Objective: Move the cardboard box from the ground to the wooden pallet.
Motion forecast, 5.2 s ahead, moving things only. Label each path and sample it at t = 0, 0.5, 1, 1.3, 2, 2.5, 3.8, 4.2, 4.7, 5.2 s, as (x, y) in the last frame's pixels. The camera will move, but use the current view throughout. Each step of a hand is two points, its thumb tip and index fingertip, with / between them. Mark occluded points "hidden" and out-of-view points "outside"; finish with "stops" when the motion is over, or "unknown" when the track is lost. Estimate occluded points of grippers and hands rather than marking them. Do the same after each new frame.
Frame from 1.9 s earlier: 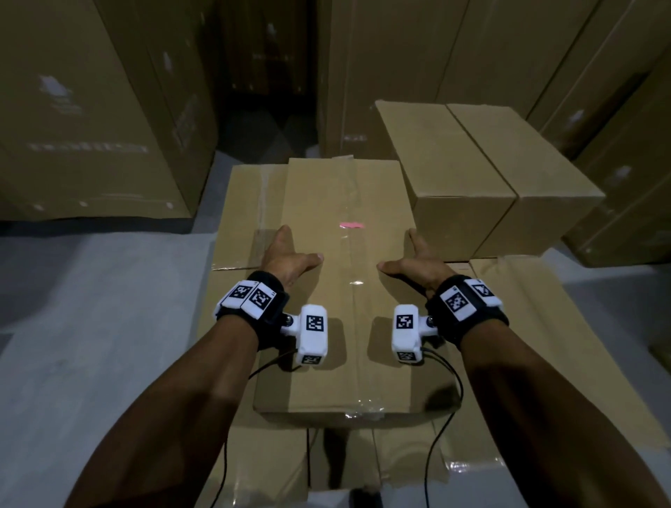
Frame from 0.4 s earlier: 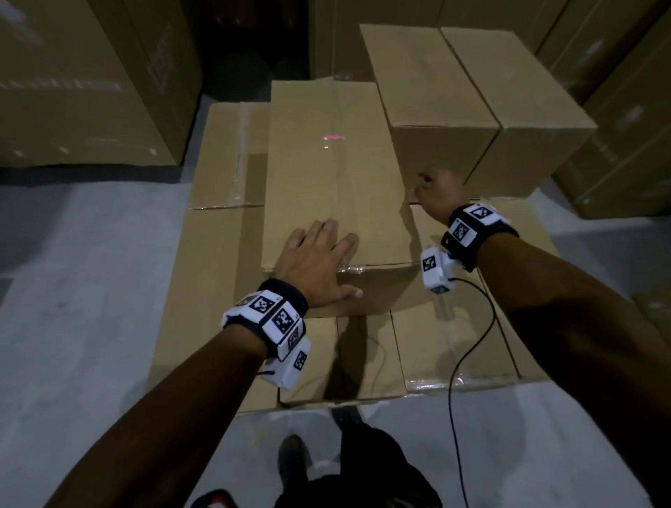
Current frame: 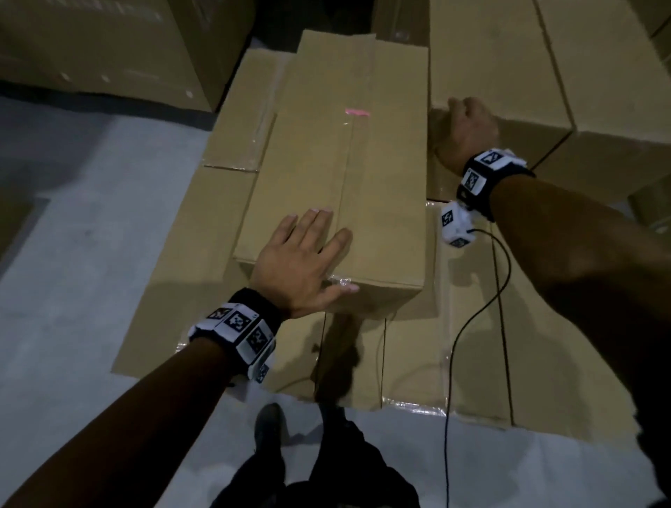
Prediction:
cardboard box with pink sticker: (344, 168) (356, 162) (366, 120) (371, 85) (375, 39) (377, 27) (376, 21) (374, 23) (375, 25) (367, 52)
left hand: (355, 283)/(338, 231) (355, 288)/(339, 228) (363, 237)/(340, 191) (368, 191)/(348, 150) (377, 132)/(355, 107) (380, 112)/(359, 90) (383, 104)/(375, 71) (380, 112)/(375, 76) (378, 113)/(373, 79) (319, 181)/(305, 163)
right hand: (441, 133)/(455, 105) (433, 120)/(447, 89) (434, 132)/(445, 88) (434, 139)/(444, 88) (439, 137)/(446, 84) (423, 143)/(445, 83) (416, 127)/(442, 83) (411, 129)/(433, 79) (413, 127)/(430, 79) (384, 190)/(396, 172)

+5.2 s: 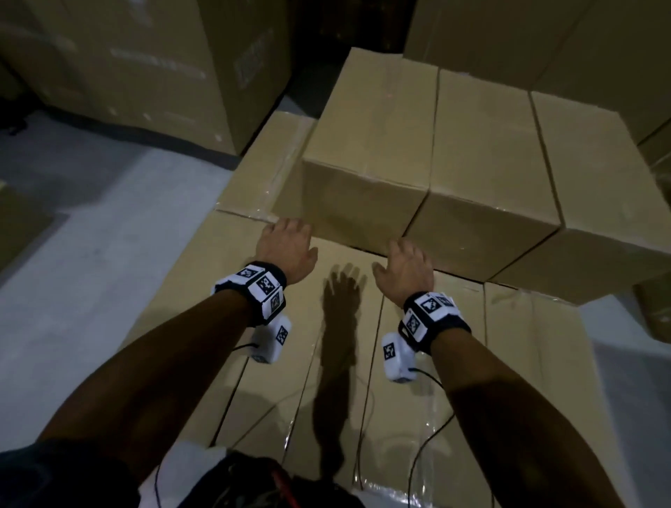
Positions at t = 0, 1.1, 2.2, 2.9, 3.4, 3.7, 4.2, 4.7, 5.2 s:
cardboard box with clear tape: (19, 225) (19, 225) (19, 225) (19, 225) (19, 225) (19, 225) (8, 249) (18, 249) (28, 251)
left hand: (315, 246)/(306, 226) outside outside outside outside outside outside outside outside
right hand: (377, 261)/(391, 244) outside outside outside outside outside outside outside outside

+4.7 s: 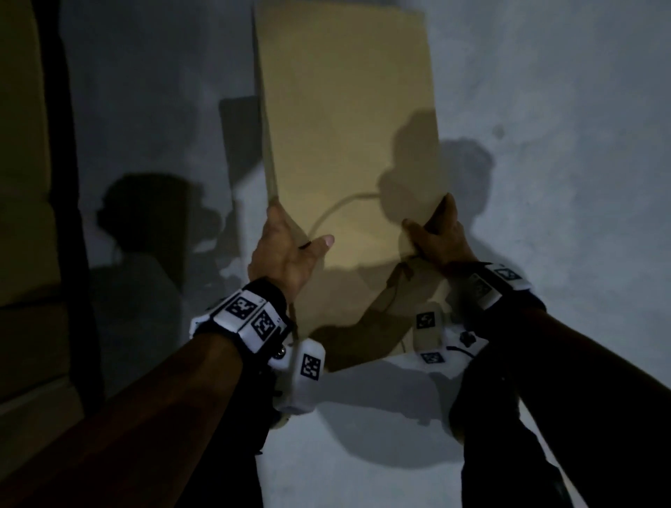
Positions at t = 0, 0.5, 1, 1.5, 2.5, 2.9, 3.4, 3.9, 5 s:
cardboard box with clear tape: (354, 183) (410, 175) (448, 175) (459, 177) hidden hidden hidden hidden hidden
left hand: (332, 231)/(273, 196) (428, 238)/(400, 196) (450, 231)/(407, 181) (459, 202)/(408, 150) unknown
right hand: (403, 220)/(436, 197) (519, 202)/(515, 195) (518, 223)/(556, 173) (518, 201)/(570, 137) unknown

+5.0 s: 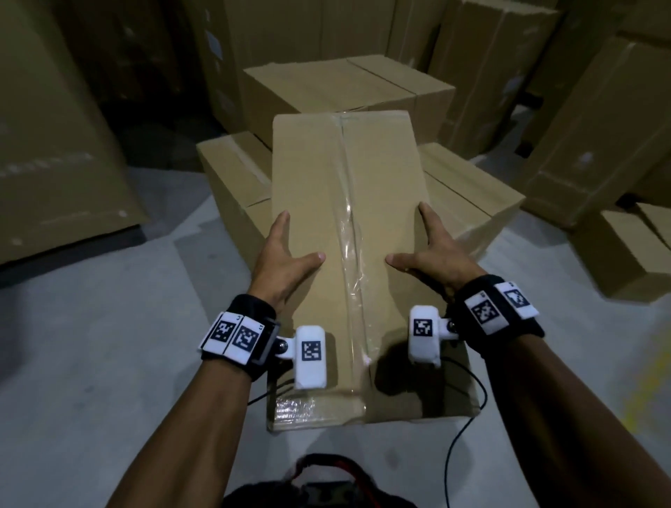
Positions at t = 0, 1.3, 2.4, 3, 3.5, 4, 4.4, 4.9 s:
cardboard box with clear tape: (354, 262) (294, 171) (298, 152) (302, 147) (293, 136) (262, 117) (241, 103) (236, 96)
left hand: (322, 252)/(284, 210) (259, 167)/(231, 155) (275, 165)/(249, 170) (288, 173)/(248, 169) (278, 164)/(249, 154) (257, 150)/(238, 139) (252, 139)/(233, 126) (242, 130)/(225, 118)
right hand: (385, 259)/(419, 203) (309, 156)/(317, 131) (324, 162)/(319, 152) (315, 210)/(315, 187) (302, 191)/(305, 174) (276, 169)/(284, 155) (273, 163)/(277, 141) (257, 148)/(268, 136)

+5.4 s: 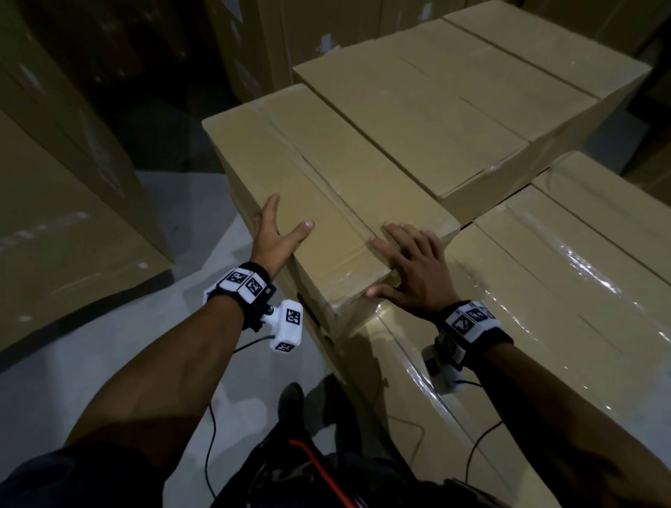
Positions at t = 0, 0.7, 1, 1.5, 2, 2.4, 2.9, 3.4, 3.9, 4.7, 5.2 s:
cardboard box with clear tape: (325, 191) (312, 174) (311, 173) (311, 171) (310, 174) (311, 173) (310, 174) (317, 186) (317, 186) (317, 186) (297, 198)
left hand: (308, 220)/(275, 193) (291, 199)/(262, 175) (289, 195)/(260, 172) (288, 194)/(259, 171) (286, 201)/(260, 177) (287, 201)/(261, 177) (274, 224)/(260, 203) (171, 299)/(179, 274) (132, 286)/(143, 265) (199, 221)/(208, 209) (228, 200)/(221, 183)
right hand: (367, 285)/(375, 238) (345, 258)/(357, 213) (343, 254)/(355, 210) (341, 252)/(355, 211) (341, 260)/(352, 218) (341, 260)/(352, 217) (336, 248)/(346, 222) (251, 297)/(267, 278) (220, 322)/(243, 300) (268, 316)/(292, 322) (306, 306)/(332, 322)

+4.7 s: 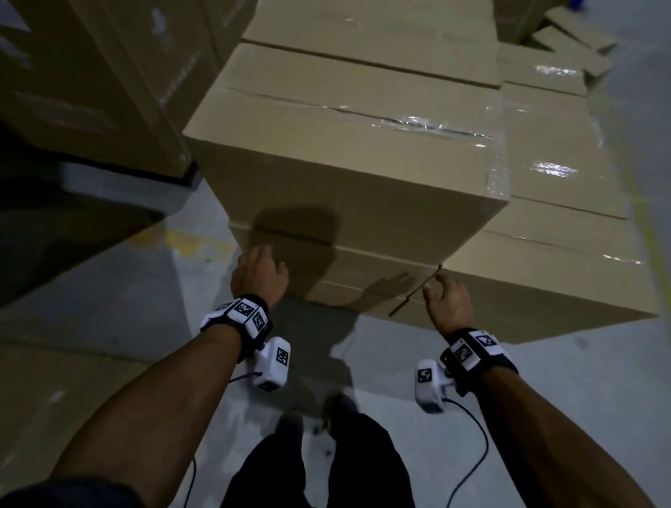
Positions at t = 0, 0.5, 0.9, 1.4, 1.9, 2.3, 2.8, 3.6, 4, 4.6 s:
cardboard box with clear tape: (351, 152) (350, 174) (349, 179) (342, 201) (336, 227) (329, 281) stops
left hand: (279, 263)/(266, 248) (257, 232)/(227, 222) (256, 220)/(220, 210) (254, 221)/(217, 210) (253, 222)/(219, 212) (258, 228)/(223, 220) (278, 264)/(245, 258) (279, 269)/(244, 257) stops
right hand: (426, 286)/(438, 277) (441, 255)/(463, 252) (433, 254)/(462, 249) (427, 256)/(461, 250) (425, 256)/(460, 250) (422, 262)/(454, 256) (392, 303)/(414, 297) (401, 295)/(409, 298) stops

